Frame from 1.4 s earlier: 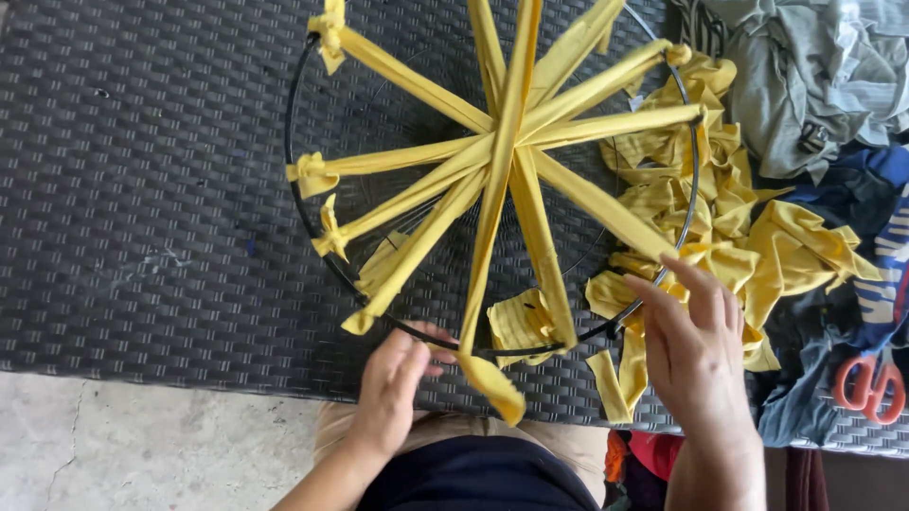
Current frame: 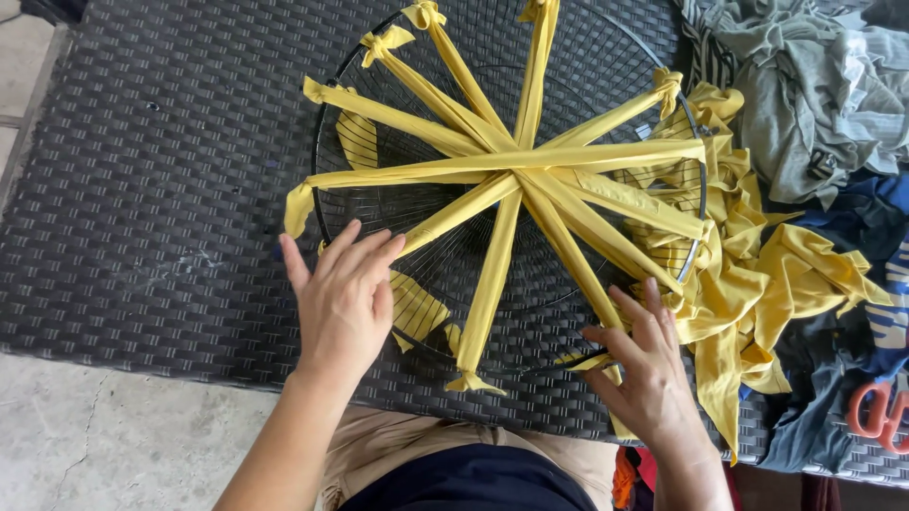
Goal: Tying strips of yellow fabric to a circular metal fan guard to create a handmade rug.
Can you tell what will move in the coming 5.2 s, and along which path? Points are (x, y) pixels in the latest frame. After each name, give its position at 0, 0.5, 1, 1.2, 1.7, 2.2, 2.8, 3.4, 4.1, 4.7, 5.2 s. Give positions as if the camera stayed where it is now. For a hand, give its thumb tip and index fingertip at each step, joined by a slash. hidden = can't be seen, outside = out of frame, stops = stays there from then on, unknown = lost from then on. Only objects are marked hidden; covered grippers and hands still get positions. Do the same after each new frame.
round wire fan guard with yellow fabric spokes: (514, 165) (506, 167) (520, 187) (508, 189) (492, 193) (508, 182) stops
short yellow fabric strip: hidden hidden hidden hidden (689, 338) (756, 266) (601, 237) (668, 368) (662, 384) stops
long yellow fabric strip: hidden hidden hidden hidden hidden hidden hidden hidden (850, 173) (643, 200) (904, 383)
left hand: (390, 271)/(397, 243) (480, 309)/(475, 253) (411, 292)/(443, 245) (398, 288)/(428, 244) (385, 291)/(410, 247) (738, 323)/(756, 217) (533, 204)/(532, 216) (712, 375)/(766, 344) (717, 269)/(746, 209) (500, 152)/(488, 172) (387, 162)/(381, 127)
right hand: (593, 371)/(591, 333) (534, 411)/(550, 348) (737, 337)/(750, 320) (813, 340)/(817, 328) (702, 340)/(722, 318) (853, 243)/(855, 248) (832, 304)/(805, 308) (825, 276)/(801, 272) outside (858, 253)/(844, 255) (849, 129)/(844, 110)

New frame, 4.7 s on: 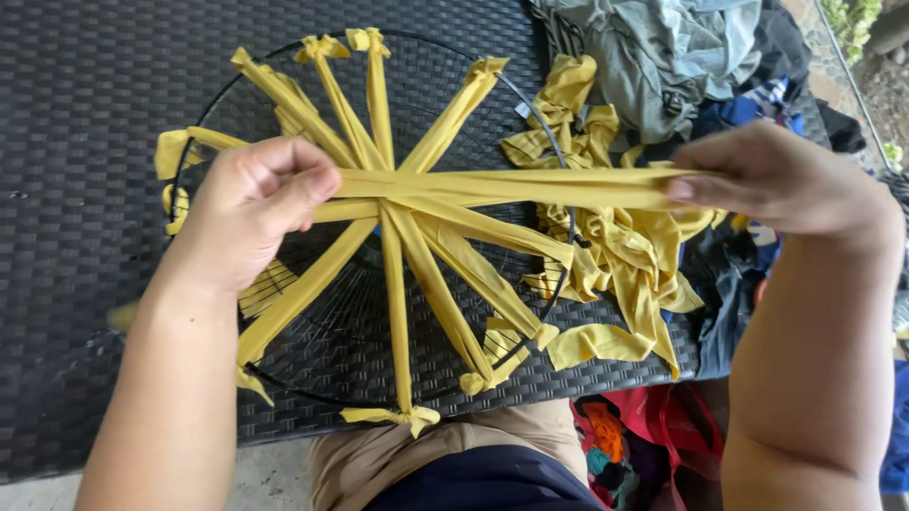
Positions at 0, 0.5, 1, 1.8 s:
long yellow fabric strip: (490, 187) (696, 289) (271, 255) (503, 178)
left hand: (338, 174)/(335, 194) (241, 207)/(226, 176) (222, 300)/(211, 270) (147, 323)/(147, 309)
right hand: (685, 190)/(680, 194) (595, 93)/(586, 79) (267, 244)/(261, 237) (477, 74)/(469, 66)

